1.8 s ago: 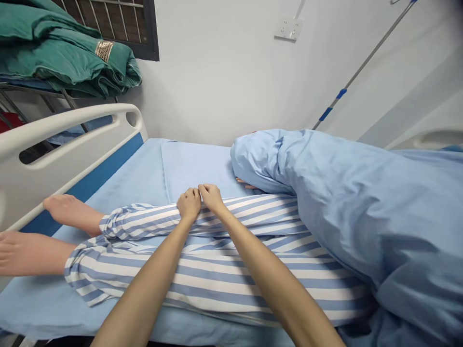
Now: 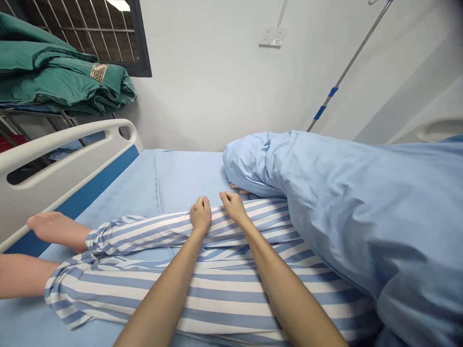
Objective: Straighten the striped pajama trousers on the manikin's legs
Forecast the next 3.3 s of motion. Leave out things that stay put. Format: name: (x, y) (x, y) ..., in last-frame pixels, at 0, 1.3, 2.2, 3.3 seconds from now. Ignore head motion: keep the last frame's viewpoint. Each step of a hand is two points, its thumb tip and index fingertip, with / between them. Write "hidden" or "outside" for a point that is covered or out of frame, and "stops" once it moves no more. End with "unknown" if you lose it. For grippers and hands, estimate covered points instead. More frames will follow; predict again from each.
blue and white striped pajama trousers: (213, 264) (218, 261) (227, 265) (210, 259)
left hand: (205, 197)/(207, 208) (218, 195)/(220, 200) (236, 180)/(244, 191) (222, 200)/(225, 209)
right hand: (219, 191)/(225, 202) (222, 191)/(225, 202) (244, 186)/(245, 198) (263, 186)/(265, 197)

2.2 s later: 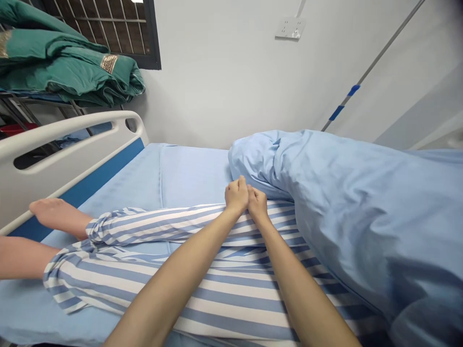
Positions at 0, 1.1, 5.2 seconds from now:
blue and white striped pajama trousers: (224, 265) (215, 257) (218, 231)
left hand: (240, 178)/(248, 190) (224, 198)/(227, 207) unknown
right hand: (248, 185)/(249, 198) (268, 186)/(270, 198) unknown

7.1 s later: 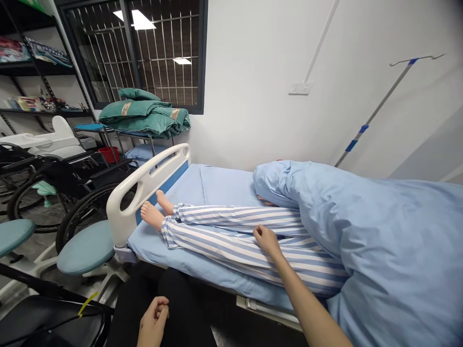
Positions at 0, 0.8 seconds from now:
left hand: (169, 303)/(169, 303) (192, 226)/(194, 227)

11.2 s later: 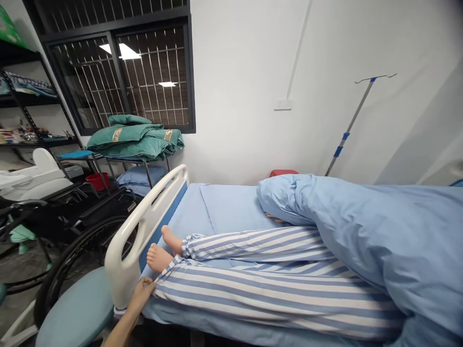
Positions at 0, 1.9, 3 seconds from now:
left hand: (153, 283)/(151, 284) (193, 262)/(197, 263) (192, 262)/(196, 263)
right hand: (176, 257)/(175, 255) (200, 266)/(198, 272) (203, 269)/(199, 263)

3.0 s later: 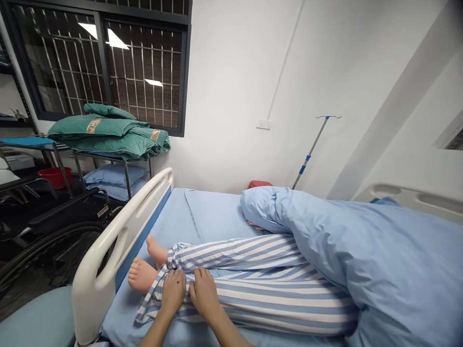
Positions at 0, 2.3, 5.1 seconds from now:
left hand: (182, 276)/(184, 277) (178, 278)/(183, 271) (192, 265)/(194, 263)
right hand: (196, 283)/(191, 277) (180, 264)/(176, 265) (200, 257)/(194, 266)

